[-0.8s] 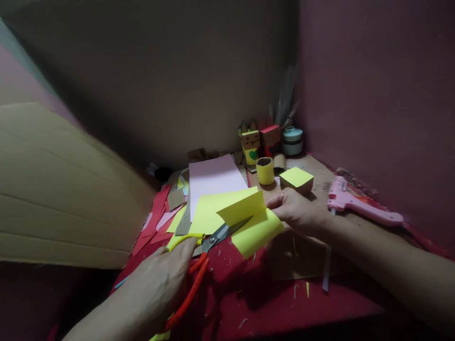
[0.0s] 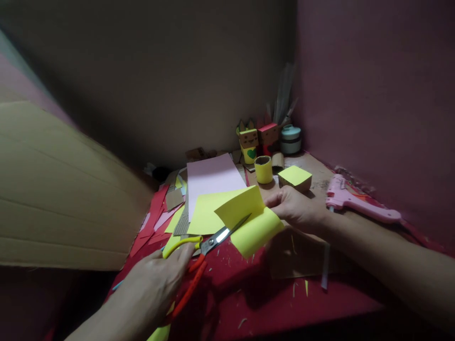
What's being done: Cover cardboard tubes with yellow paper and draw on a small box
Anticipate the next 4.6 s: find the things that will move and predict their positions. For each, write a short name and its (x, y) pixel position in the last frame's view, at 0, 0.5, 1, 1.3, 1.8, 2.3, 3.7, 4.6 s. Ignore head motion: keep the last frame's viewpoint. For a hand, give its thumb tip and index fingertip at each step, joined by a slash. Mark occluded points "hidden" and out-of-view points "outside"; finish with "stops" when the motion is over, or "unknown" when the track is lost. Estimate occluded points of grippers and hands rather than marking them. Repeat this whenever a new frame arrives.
scissors with yellow and red handles: (206, 246) (210, 248) (212, 249) (215, 249) (214, 250) (217, 251) (212, 243) (199, 213)
cardboard tube wrapped in yellow paper: (257, 233) (257, 237) (257, 240) (258, 245) (258, 245) (259, 250) (245, 238) (262, 227)
yellow paper offcut: (238, 207) (237, 211) (236, 214) (234, 216) (235, 217) (234, 221) hidden (233, 239)
left hand: (168, 282)/(190, 255) (176, 286)/(195, 257) (182, 278)/(199, 258) (182, 279)/(198, 259) (175, 286)/(197, 261) (182, 282)/(202, 260) (196, 269)/(204, 264) (225, 229)/(223, 233)
right hand: (259, 224)/(251, 217) (260, 227)/(252, 223) (262, 228)/(256, 226) (265, 231)/(258, 230) (263, 231)/(258, 230) (264, 235)/(255, 233) (248, 227)/(246, 226) (269, 212)/(262, 207)

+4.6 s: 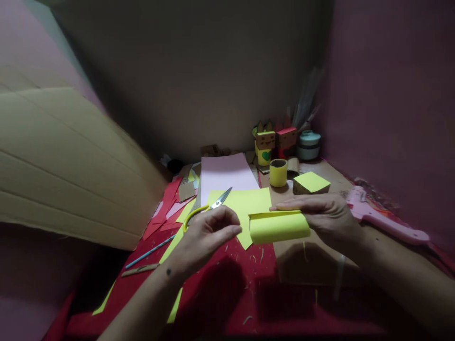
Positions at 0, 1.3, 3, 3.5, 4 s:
cardboard tube wrapped in yellow paper: (279, 227) (270, 234) (258, 213) (262, 215) (263, 217)
pink hot glue gun: (363, 207) (363, 207) (365, 201) (337, 216) (292, 240)
left hand: (240, 224)/(236, 228) (252, 230)/(255, 219) (248, 214)/(249, 204) (253, 215)/(255, 206) (257, 218)/(259, 208)
right hand: (286, 214)/(280, 208) (288, 220)/(271, 217) (372, 212)/(376, 191) unknown

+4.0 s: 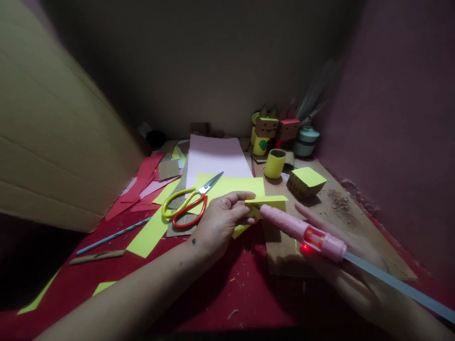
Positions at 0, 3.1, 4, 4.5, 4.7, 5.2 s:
pink hot glue gun: (307, 234) (321, 237) (338, 236) (340, 237) (345, 235) (361, 205)
right hand: (307, 252)/(292, 211) (323, 253)/(312, 211) (340, 254)/(338, 211) (340, 255)/(338, 211) (346, 252)/(340, 212) (364, 217)/(361, 191)

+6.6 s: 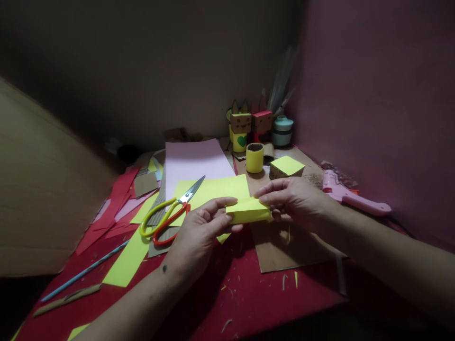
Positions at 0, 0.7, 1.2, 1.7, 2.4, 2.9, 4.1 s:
cardboard tube wrapped in yellow paper: (248, 211) (247, 210) (243, 206) (241, 206) (241, 205) (241, 203) (246, 202)
left hand: (238, 212)/(238, 201) (238, 207)/(235, 207) (241, 209)/(235, 197) (241, 208)/(232, 190) (242, 208)/(231, 187) (240, 205)/(227, 185) (236, 207)/(223, 177)
right hand: (257, 203)/(258, 197) (256, 205)/(254, 199) (246, 204)/(249, 192) (250, 206)/(249, 194) (251, 207)/(248, 185) (253, 204)/(248, 187) (259, 203)/(256, 183)

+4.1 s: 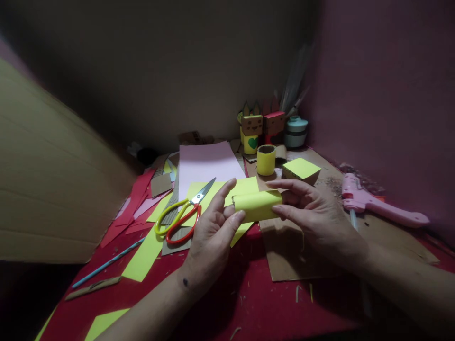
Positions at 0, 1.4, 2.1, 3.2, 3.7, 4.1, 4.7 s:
cardboard tube wrapped in yellow paper: (257, 206) (259, 205) (259, 210) (257, 218) (287, 201) (289, 184) (281, 199)
yellow paper offcut: (240, 233) (240, 233) (240, 233) (240, 233) (240, 233) (243, 219) (238, 200)
left hand: (246, 210)/(234, 179) (247, 207)/(237, 182) (244, 213)/(236, 191) (256, 230)/(253, 209) (227, 206)/(223, 194) (244, 229)/(237, 209) (187, 216)/(191, 202)
right hand: (271, 207)/(267, 186) (271, 206)/(269, 185) (264, 212)/(258, 181) (257, 246)/(245, 217) (275, 214)/(265, 186) (275, 183)/(268, 173) (268, 204)/(261, 189)

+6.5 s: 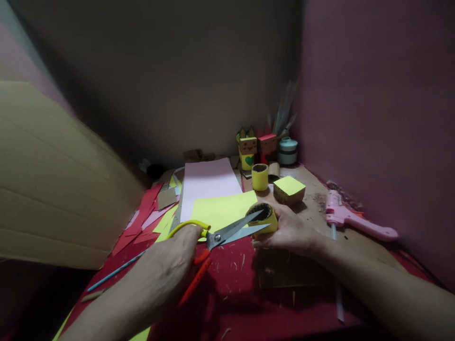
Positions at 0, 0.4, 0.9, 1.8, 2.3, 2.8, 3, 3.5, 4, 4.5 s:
scissors with yellow and red handles: (213, 240) (214, 239) (213, 241) (213, 207) (223, 225) (223, 231) (224, 231) (225, 230) (212, 213) (229, 192)
left hand: (192, 257)/(201, 245) (190, 253)/(193, 255) (192, 252)/(197, 250) (232, 225)/(228, 226) (207, 244)/(215, 239) (201, 249)/(209, 246) (203, 248)/(208, 250) (200, 246)/(207, 250) (215, 235)/(215, 230) (250, 211)/(239, 206)
right hand: (251, 250)/(252, 222) (254, 251)/(252, 224) (254, 251)/(253, 228) (253, 240)/(251, 217) (251, 235)/(252, 214) (250, 237)/(250, 211) (251, 239)/(250, 213) (251, 236)/(250, 212) (251, 231)/(250, 208) (251, 220)/(243, 205)

